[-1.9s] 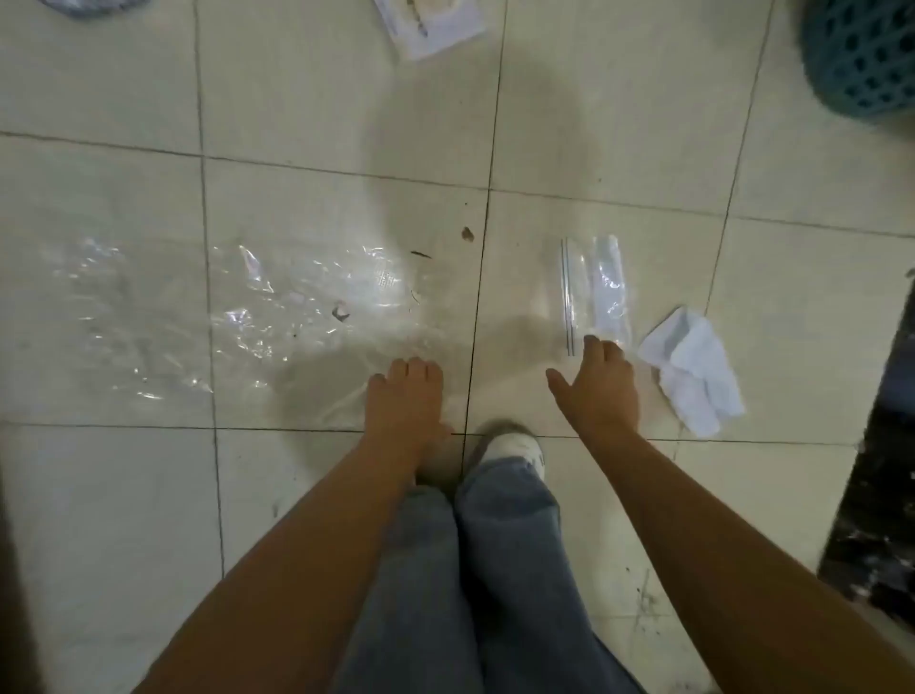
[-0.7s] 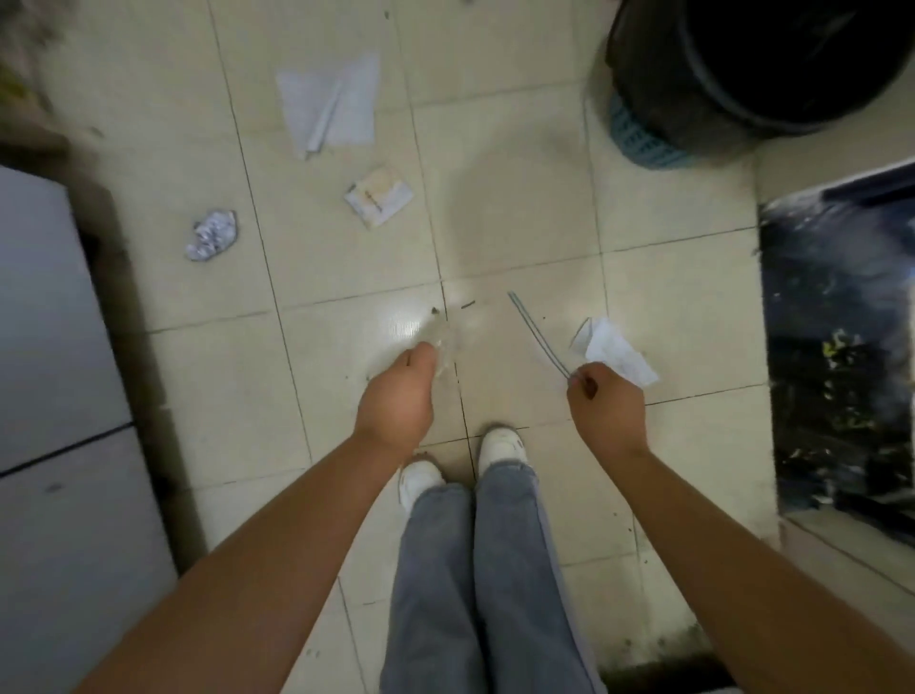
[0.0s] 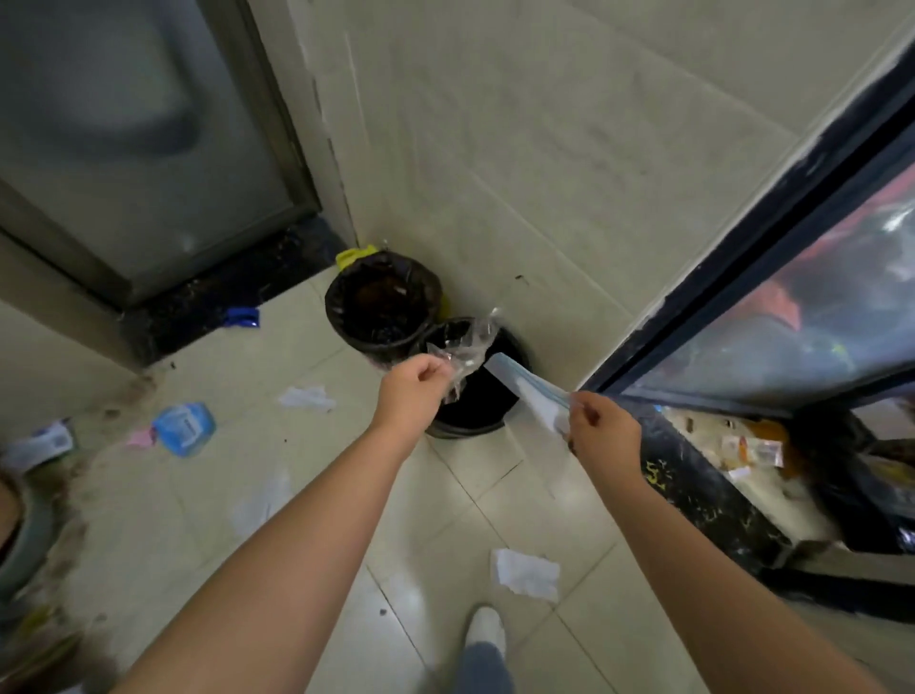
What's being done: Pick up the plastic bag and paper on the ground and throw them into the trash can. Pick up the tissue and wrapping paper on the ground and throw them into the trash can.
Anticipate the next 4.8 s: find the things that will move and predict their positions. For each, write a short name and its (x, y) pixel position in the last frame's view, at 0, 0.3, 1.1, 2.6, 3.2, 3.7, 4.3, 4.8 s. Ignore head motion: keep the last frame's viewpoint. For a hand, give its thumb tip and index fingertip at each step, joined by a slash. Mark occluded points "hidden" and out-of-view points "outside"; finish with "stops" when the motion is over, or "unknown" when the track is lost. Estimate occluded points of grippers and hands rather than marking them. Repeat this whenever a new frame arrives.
large clear plastic bag: (465, 352) (466, 283) (444, 379) (431, 415) stops
small clear zip bag: (533, 401) (528, 340) (457, 349) (458, 376) stops
crumpled white tissue: (526, 574) (526, 574) (526, 574) (526, 574) (530, 576) (417, 564) (406, 562) (392, 534)
white and yellow paper wrapper: (311, 548) (311, 548) (311, 548) (311, 548) (311, 548) (311, 548) (318, 550) (315, 515)
left hand: (446, 367)/(450, 384) (443, 299)/(447, 308) (427, 366)/(429, 374) (413, 581)/(409, 561) (365, 560)/(362, 545) (327, 566)/(315, 554) (299, 577)/(301, 572) (290, 533)/(294, 536)
right hand: (575, 404)/(568, 398) (563, 333)/(554, 336) (476, 365)/(473, 367) (515, 588)/(520, 571) (498, 569)/(501, 553) (398, 550)/(394, 546) (398, 550)/(396, 548) (393, 514)/(387, 537)

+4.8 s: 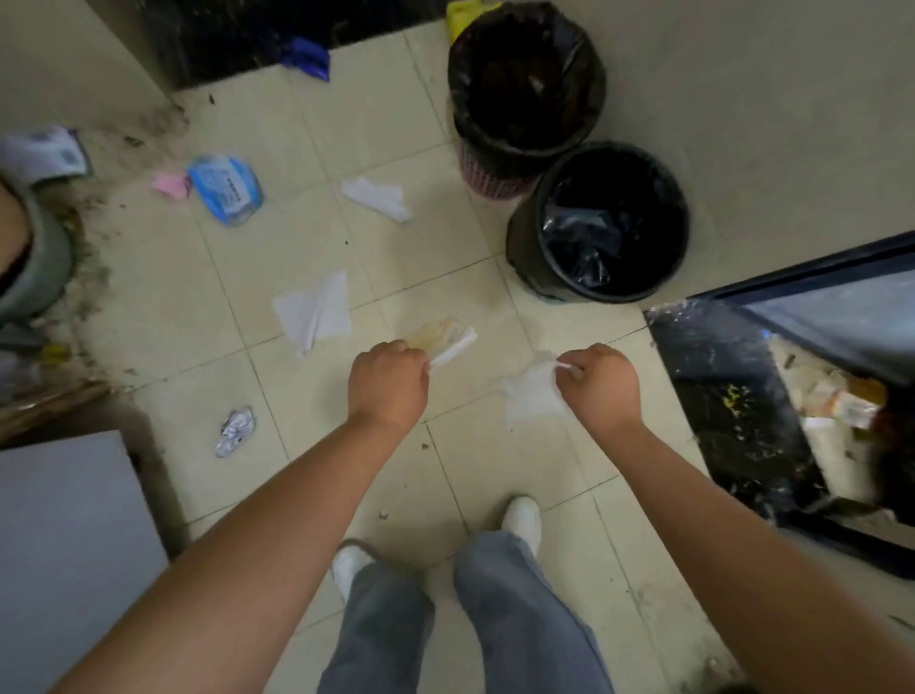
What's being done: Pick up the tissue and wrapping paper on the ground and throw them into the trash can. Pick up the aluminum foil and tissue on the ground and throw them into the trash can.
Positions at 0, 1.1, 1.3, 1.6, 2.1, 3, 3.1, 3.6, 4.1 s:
crumpled white tissue: (535, 391) (594, 264) stops
white and yellow paper wrapper: (442, 341) (549, 263) (561, 255) stops
crumpled aluminum foil: (234, 431) (234, 431) (234, 431) (234, 431) (234, 431) (234, 431) (221, 443) (264, 338) (506, 209)
flat square white tissue: (313, 312) (313, 312) (313, 312) (313, 312) (313, 312) (313, 312) (303, 304) (325, 282) (617, 195)
left hand: (423, 354)/(419, 358) (593, 221)/(575, 219) (569, 210)/(557, 208) (498, 198)/(470, 174) (220, 351)/(172, 337) (246, 418)/(242, 424) (245, 417)/(239, 421) (254, 328)/(206, 309) (532, 188)/(494, 159)
right hand: (566, 371)/(561, 397) (640, 247)/(636, 250) (656, 229)/(652, 232) (579, 175)/(578, 160) (290, 267)/(283, 220) (312, 341)/(321, 341) (307, 339)/(318, 340) (330, 278)/(339, 287) (671, 160)/(662, 178)

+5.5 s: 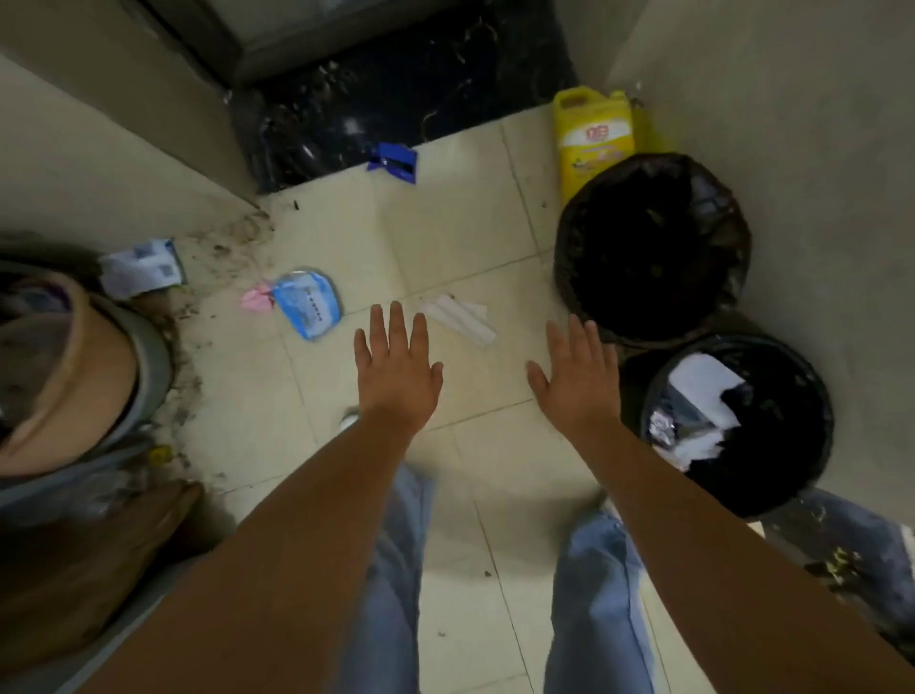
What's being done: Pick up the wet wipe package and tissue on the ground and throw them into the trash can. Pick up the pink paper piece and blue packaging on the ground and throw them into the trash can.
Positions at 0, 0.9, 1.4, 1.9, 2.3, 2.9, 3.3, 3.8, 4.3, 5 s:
folded white tissue: (459, 318) (457, 310) (446, 331) (598, 382) (735, 493) (730, 423) stops
light blue wet wipe package: (307, 303) (307, 303) (341, 299) (475, 290) (702, 408) (706, 428) stops
dark blue wrapper: (395, 160) (395, 160) (395, 160) (395, 160) (395, 160) (395, 160) (395, 160) (395, 160) (395, 160) (367, 174)
left hand: (438, 353)/(413, 302) (327, 333)/(313, 323) (315, 346)/(317, 336) (412, 345)/(424, 333) (635, 450)/(655, 441) (714, 439)/(726, 396) (579, 328)/(573, 267) (189, 260)/(169, 211) (246, 308)/(232, 275) (253, 304)/(259, 293)
right hand: (530, 354)/(552, 313) (438, 318)/(446, 313) (439, 323)/(445, 327) (630, 382)/(625, 406) (851, 530)/(822, 534) (785, 497)/(782, 476) (703, 326)/(698, 335) (310, 179)/(338, 122) (353, 210)/(358, 174) (376, 184)/(378, 171)

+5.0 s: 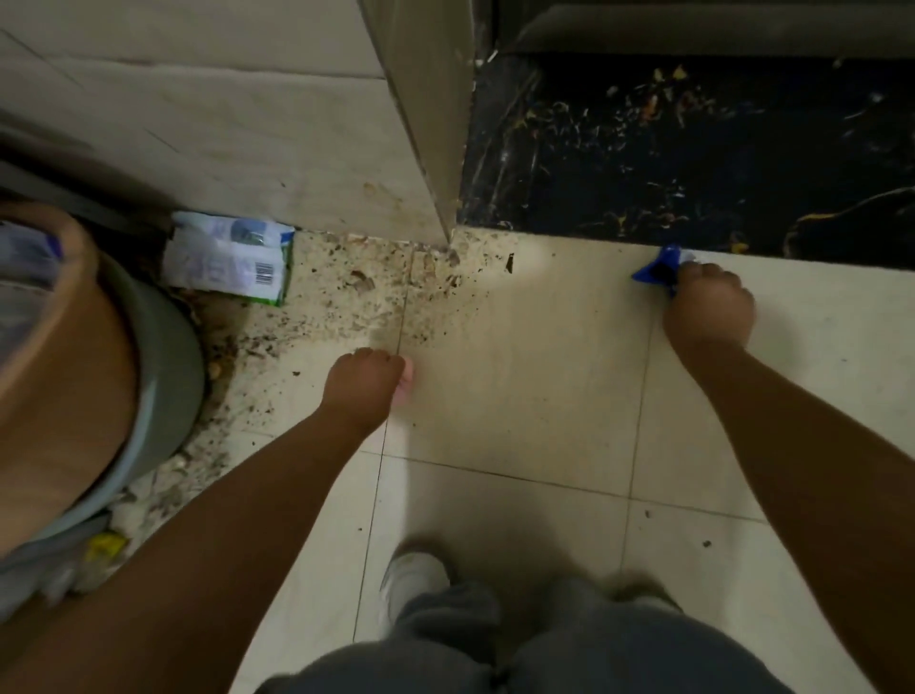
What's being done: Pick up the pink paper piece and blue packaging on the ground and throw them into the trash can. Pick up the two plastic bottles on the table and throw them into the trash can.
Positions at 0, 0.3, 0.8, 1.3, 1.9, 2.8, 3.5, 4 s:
pink paper piece: (403, 378) (503, 373) outside outside stops
dark blue wrapper: (663, 269) (737, 354) hidden hidden hidden hidden hidden hidden
left hand: (374, 410)/(391, 390) (483, 380)/(507, 344) unknown
right hand: (693, 301)/(699, 276) (799, 399)/(797, 366) unknown

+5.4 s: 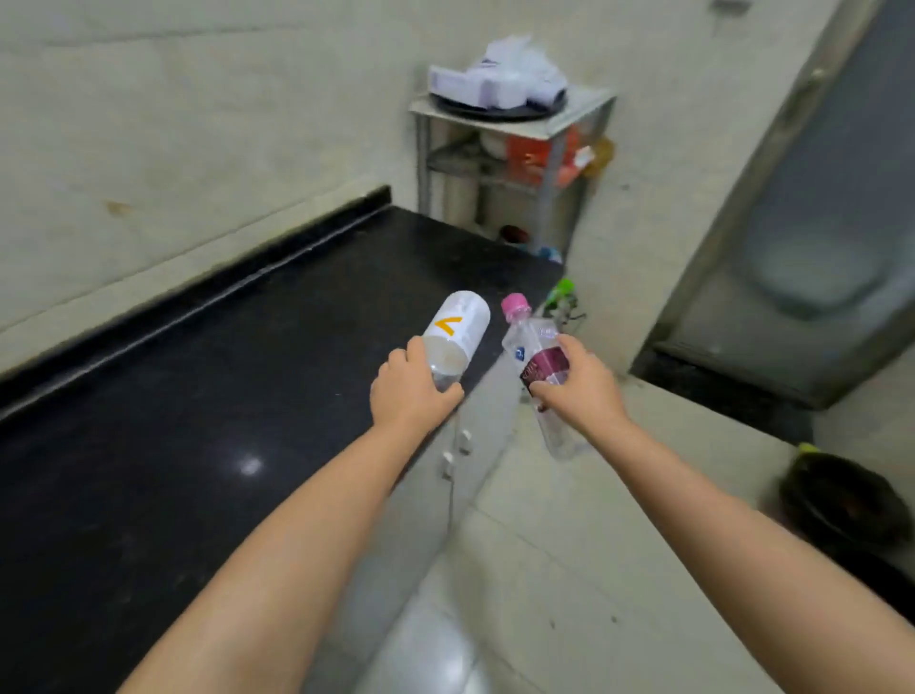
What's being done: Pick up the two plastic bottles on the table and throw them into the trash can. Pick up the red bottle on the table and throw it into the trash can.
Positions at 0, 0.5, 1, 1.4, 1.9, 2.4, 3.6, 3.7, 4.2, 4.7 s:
white-label plastic bottle: (452, 339) outside (871, 455) (804, 509) stops
clear bottle with pink cap: (542, 375) outside outside (898, 499) outside hidden hidden hidden hidden hidden
left hand: (456, 385)/(418, 354) outside outside (883, 471)/(852, 454) (874, 417)/(862, 404) (798, 336)/(770, 314) unknown
right hand: (534, 387)/(545, 339) outside outside (908, 489)/outside outside (832, 317)/(816, 295) unknown

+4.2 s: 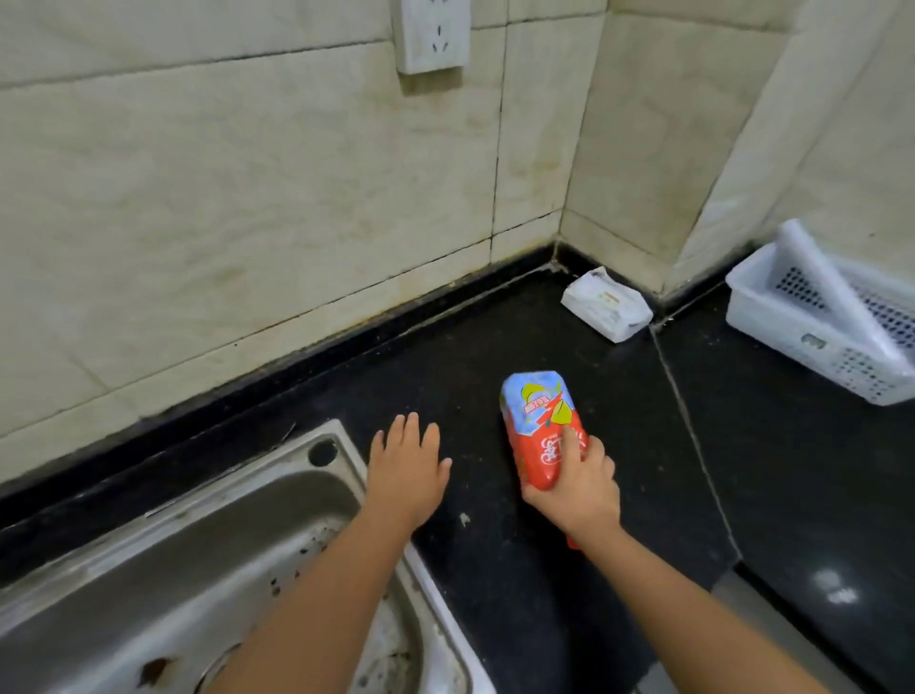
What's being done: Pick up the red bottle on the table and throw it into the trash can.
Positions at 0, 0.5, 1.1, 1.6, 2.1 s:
red bottle with blue-patterned label: (545, 441) outside hidden hidden hidden
left hand: (447, 449)/(432, 411) outside unknown
right hand: (521, 481)/(569, 426) outside unknown

